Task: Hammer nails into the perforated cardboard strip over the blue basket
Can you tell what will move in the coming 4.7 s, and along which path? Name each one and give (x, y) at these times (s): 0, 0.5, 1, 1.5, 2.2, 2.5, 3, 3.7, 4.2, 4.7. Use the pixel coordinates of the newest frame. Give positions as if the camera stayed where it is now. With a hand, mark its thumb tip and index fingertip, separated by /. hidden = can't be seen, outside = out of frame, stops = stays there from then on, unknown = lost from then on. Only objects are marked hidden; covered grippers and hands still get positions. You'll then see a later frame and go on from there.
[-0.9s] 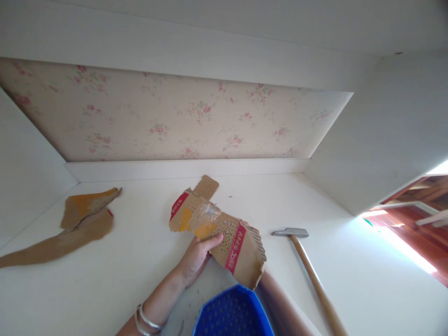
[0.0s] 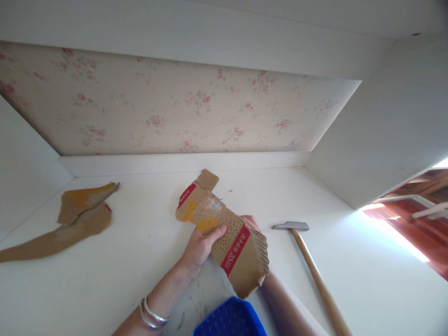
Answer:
perforated cardboard strip with red tape: (220, 231) (220, 231) (222, 233) (218, 228) (218, 229) (218, 228) (220, 230) (221, 231) (211, 223) (214, 224)
left hand: (225, 225)/(226, 217) (225, 226)/(227, 218) (225, 226)/(226, 219) (221, 223)/(224, 217) (221, 224)/(225, 219) (221, 224)/(225, 218) (224, 226)/(226, 219) (224, 227)/(226, 218) (218, 219)/(219, 212) (228, 229)/(227, 220)

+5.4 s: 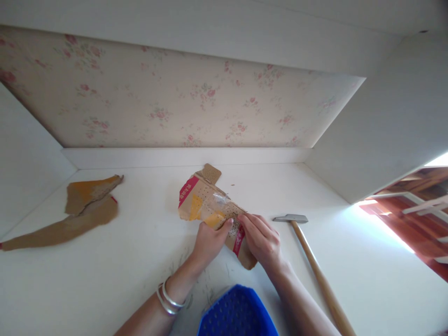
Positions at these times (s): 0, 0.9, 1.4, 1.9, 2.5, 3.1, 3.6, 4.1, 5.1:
perforated cardboard strip with red tape: (217, 214) (212, 215) (212, 210) (192, 201) (209, 208) (223, 221) (207, 209) (208, 210) (193, 203)
left hand: (233, 219)/(233, 216) (230, 219)/(228, 213) (227, 215)/(223, 227) (202, 199)/(198, 194) (215, 207)/(212, 197) (231, 220)/(227, 208) (220, 210)/(214, 199) (228, 216)/(226, 212) (206, 203)/(201, 195)
right hand: (245, 226)/(236, 217) (245, 228)/(237, 219) (246, 228)/(236, 219) (261, 209)/(258, 206) (238, 226)/(231, 226) (251, 227)/(249, 223) (261, 212)/(257, 200) (235, 224)/(228, 220) (237, 222)/(231, 228)

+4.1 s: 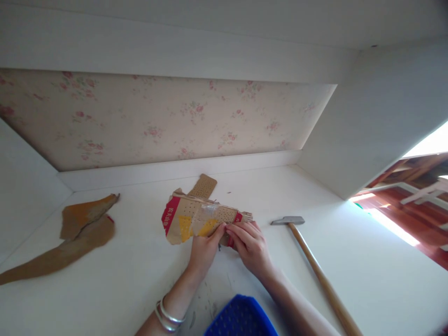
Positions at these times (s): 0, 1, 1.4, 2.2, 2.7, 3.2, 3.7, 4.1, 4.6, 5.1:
perforated cardboard strip with red tape: (204, 220) (190, 215) (194, 217) (204, 217) (211, 226) (214, 225) (192, 218) (189, 304) outside outside
left hand: (225, 225)/(223, 221) (203, 214)/(198, 206) (205, 216)/(200, 209) (195, 212)/(197, 207) (198, 212)/(204, 209) (201, 213)/(208, 210) (187, 208)/(183, 201) (202, 281)/(215, 265) (247, 329)/(250, 291) outside
right hand: (232, 232)/(224, 229) (235, 230)/(230, 237) (239, 233)/(233, 236) (241, 227)/(233, 219) (238, 228)/(234, 220) (237, 228)/(234, 220) (242, 216)/(238, 217) (267, 221)/(248, 213) (291, 300)/(279, 294) outside

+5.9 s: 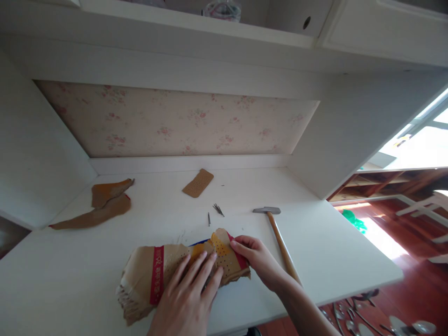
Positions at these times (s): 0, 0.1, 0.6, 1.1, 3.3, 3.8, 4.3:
perforated cardboard strip with red tape: (183, 273) (183, 272) (183, 269) (178, 271) hidden (183, 255) (184, 255)
right hand: (232, 240)/(228, 250) (230, 240)/(228, 250) (228, 239)/(228, 251) (224, 240)/(228, 254) (214, 224)/(210, 221) (216, 225)/(211, 218) (214, 221)/(211, 214)

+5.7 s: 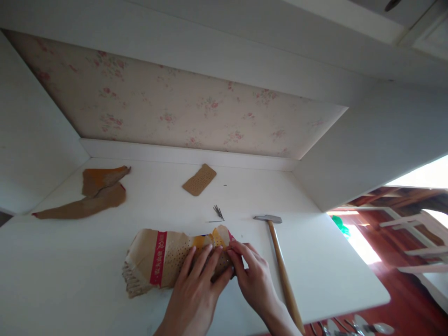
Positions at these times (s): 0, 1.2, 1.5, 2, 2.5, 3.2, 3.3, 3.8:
left hand: (226, 282)/(233, 264) (227, 256)/(231, 245) (227, 255)/(232, 243) (225, 255)/(232, 242) (225, 256)/(232, 245) (228, 253)/(236, 241) (232, 251)/(238, 241) (232, 247)/(241, 244)

